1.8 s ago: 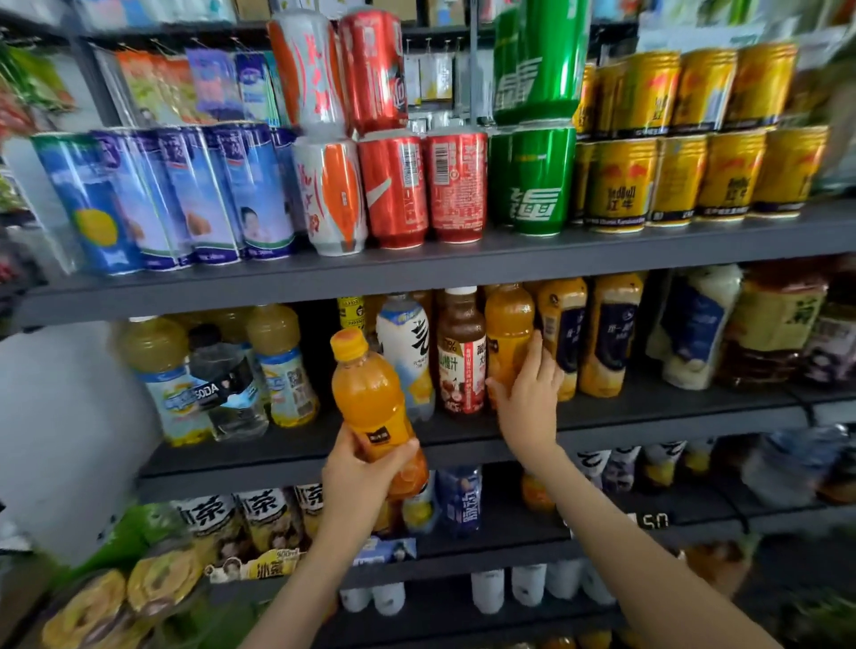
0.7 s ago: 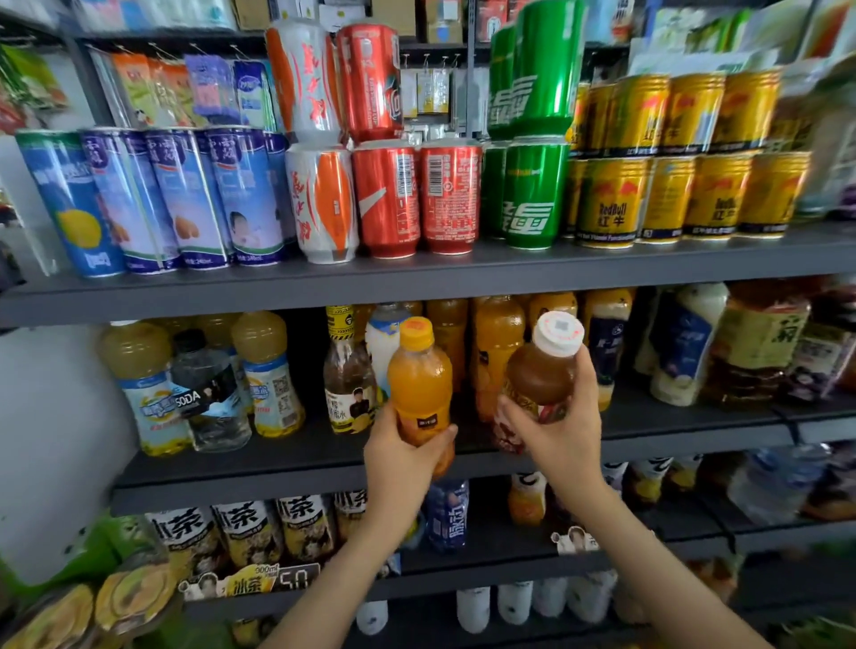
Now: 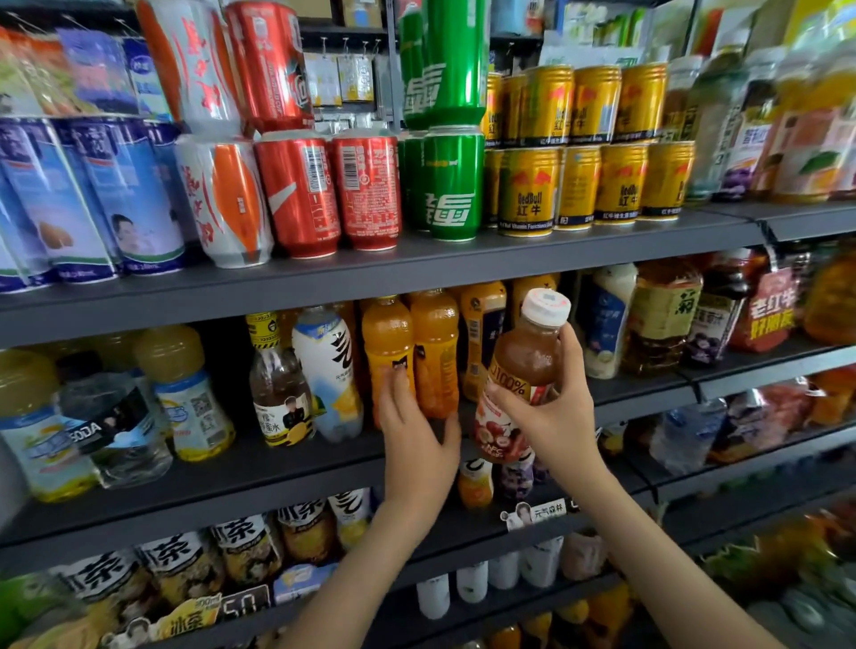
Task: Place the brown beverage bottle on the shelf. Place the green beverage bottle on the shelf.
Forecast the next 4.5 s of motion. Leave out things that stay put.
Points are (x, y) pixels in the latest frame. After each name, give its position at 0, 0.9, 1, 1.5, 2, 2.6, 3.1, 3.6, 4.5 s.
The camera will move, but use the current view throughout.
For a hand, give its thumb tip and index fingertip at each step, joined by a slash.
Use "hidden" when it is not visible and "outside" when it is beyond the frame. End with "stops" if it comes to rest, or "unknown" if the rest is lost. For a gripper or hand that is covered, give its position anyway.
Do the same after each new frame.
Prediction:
brown hawthorn juice bottle: (522, 377) outside outside outside (721, 141) (709, 132) stops
green jasmine tea bottle: (713, 123) (713, 123) (713, 123) (711, 124) (744, 92) (828, 111) (827, 287) (624, 501) outside
left hand: (455, 409)/(400, 362) outside outside (750, 130)/(681, 110) (773, 98)/(751, 88) (850, 117)/(843, 98) (834, 285)/(815, 269) (657, 483)/(636, 479) outside/(852, 433)
right hand: (487, 388)/(548, 314) outside outside outside (750, 152)/(752, 135) (750, 139)/(759, 99) outside/(830, 260) (632, 548)/(599, 476) outside

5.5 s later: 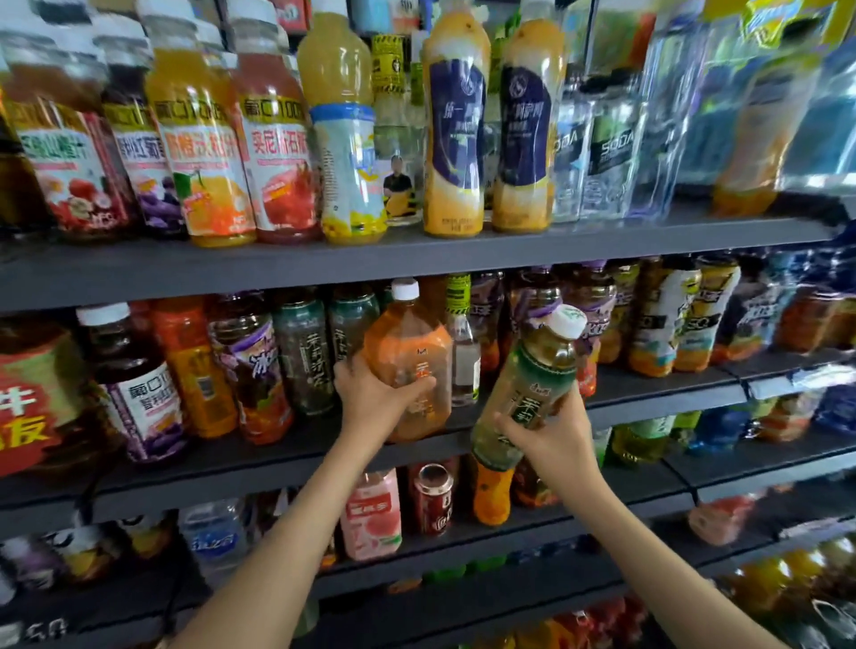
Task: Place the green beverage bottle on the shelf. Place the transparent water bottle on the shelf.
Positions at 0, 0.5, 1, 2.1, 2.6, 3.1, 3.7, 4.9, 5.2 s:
green jasmine tea bottle: (530, 388) (441, 363) (356, 358) (371, 365) stops
large orange-label tea bottle: (408, 364) (338, 436) (246, 467) outside outside outside outside (327, 636) outside
left hand: (433, 380)/(377, 350) (368, 448)/(289, 422) (284, 465)/(213, 441) outside outside outside outside/(148, 625) outside/(282, 627) outside/(294, 635)
right hand: (494, 418)/(530, 369) (416, 398)/(449, 346) (325, 391)/(375, 345) outside outside outside/(313, 639) outside/(307, 609) (306, 642)/(358, 598) outside/(341, 624)

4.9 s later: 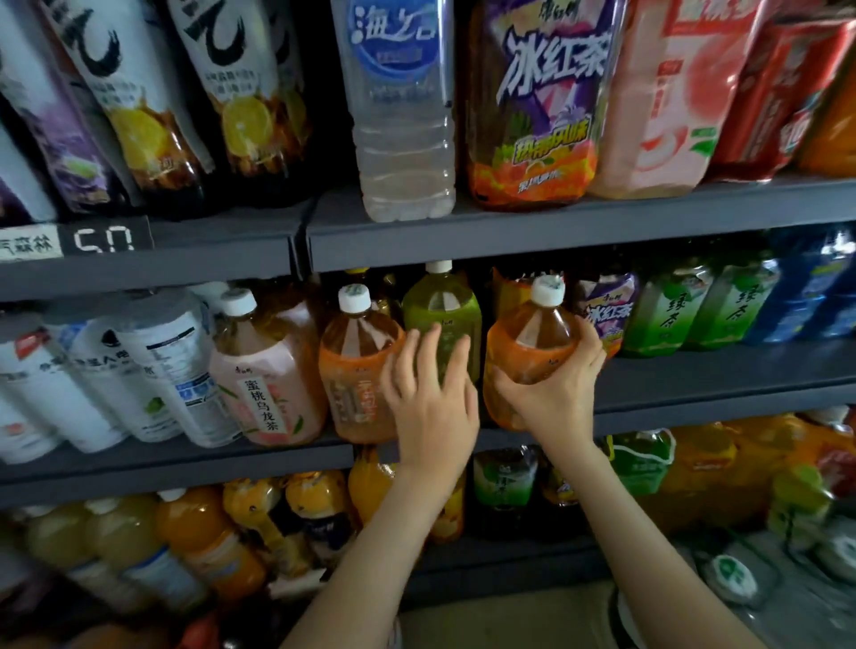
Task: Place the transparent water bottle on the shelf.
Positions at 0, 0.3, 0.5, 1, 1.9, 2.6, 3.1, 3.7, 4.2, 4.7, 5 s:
large orange-label tea bottle: (532, 356) (558, 351) (617, 279) (673, 141) (403, 88) (398, 94) stops
clear water bottle with blue label: (399, 87) (399, 87) (399, 87) (397, 69) outside (333, 20) hidden outside outside outside outside
left hand: (462, 375)/(460, 339) (514, 334)/(513, 307) (563, 260)/(560, 227) (473, 66)/(341, 28) (103, 39)/outside outside unknown
right hand: (493, 370)/(574, 314) (498, 363)/(592, 300) (561, 282)/(671, 211) (631, 103)/(796, 24) (319, 95)/outside outside unknown

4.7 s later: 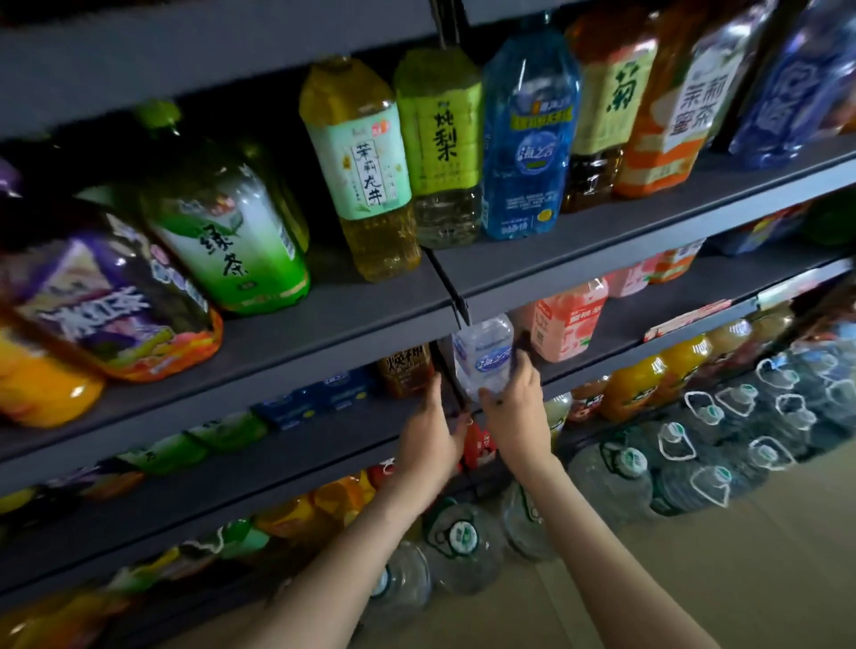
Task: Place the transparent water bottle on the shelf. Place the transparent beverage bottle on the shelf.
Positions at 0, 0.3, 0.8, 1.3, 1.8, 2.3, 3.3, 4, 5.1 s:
left hand: (465, 414)/(435, 371) (338, 432)/(325, 382) unknown
right hand: (483, 393)/(517, 353) (402, 418)/(413, 390) unknown

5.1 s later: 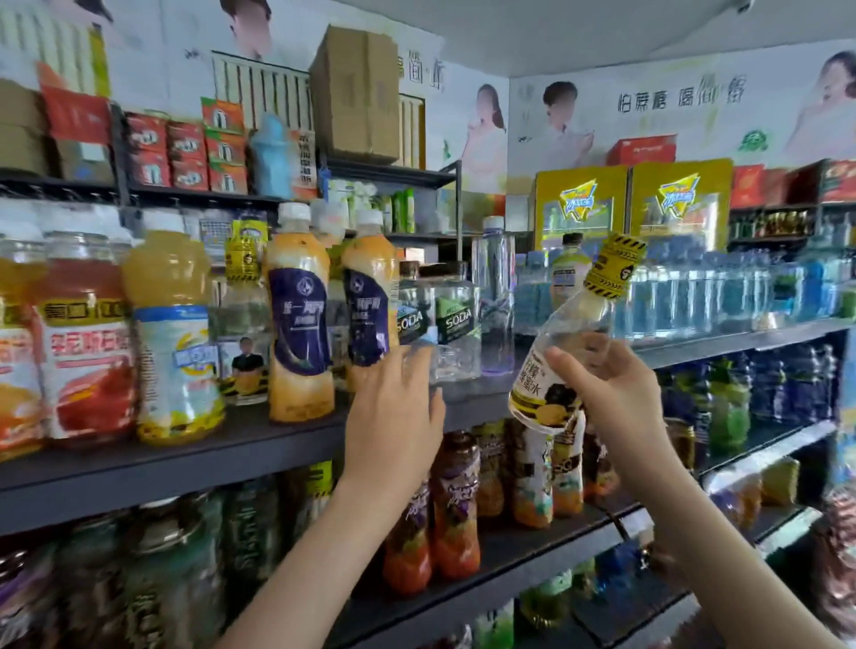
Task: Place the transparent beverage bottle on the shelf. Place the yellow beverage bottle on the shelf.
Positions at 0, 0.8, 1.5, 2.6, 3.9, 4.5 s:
clear bottle with yellow striped neck: (572, 337) (506, 319) (289, 344) (173, 339) stops
yellow drink bottle with blue-white label: (173, 332) (173, 332) (173, 319) outside hidden hidden
left hand: (436, 396)/(423, 352) (349, 367)/(326, 320) (215, 370)/(129, 320) outside unknown
right hand: (549, 352)/(562, 338) (499, 338)/(492, 322) (255, 380)/(277, 353) outside unknown

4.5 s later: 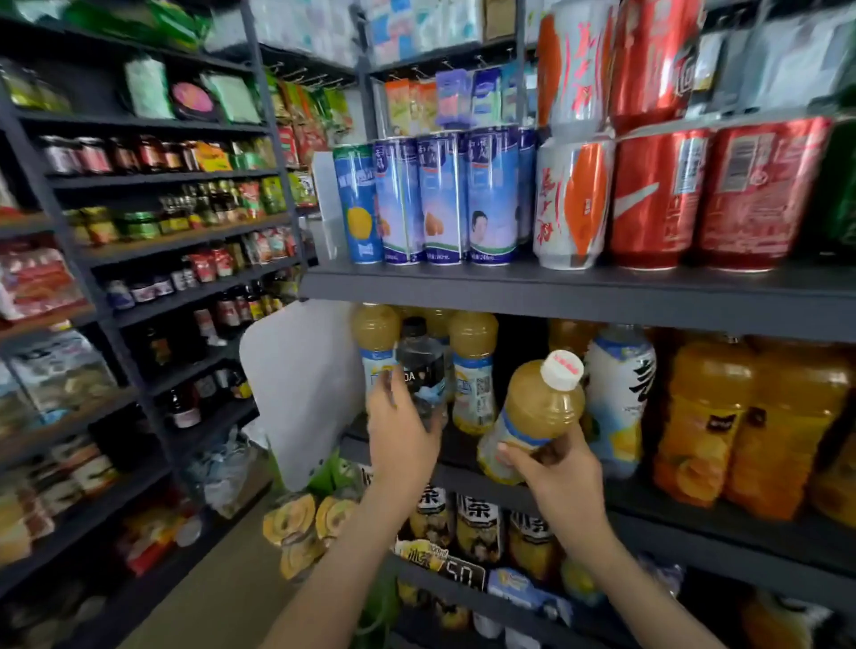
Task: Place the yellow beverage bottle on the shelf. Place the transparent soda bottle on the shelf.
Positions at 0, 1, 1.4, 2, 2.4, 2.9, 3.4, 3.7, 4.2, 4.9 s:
yellow drink bottle with blue-white label: (532, 418) (412, 370) (404, 357) (416, 394) hidden hidden hidden hidden hidden hidden
clear soda bottle with black cap: (423, 371) (319, 394) (325, 399) (753, 529) hidden hidden hidden hidden hidden hidden
left hand: (436, 409)/(393, 366) (360, 409)/(309, 371) (366, 419)/(320, 376) (811, 560)/(727, 447) unknown
right hand: (499, 450)/(526, 409) (406, 400)/(451, 356) (418, 422)/(430, 361) (698, 588)/(821, 492) unknown

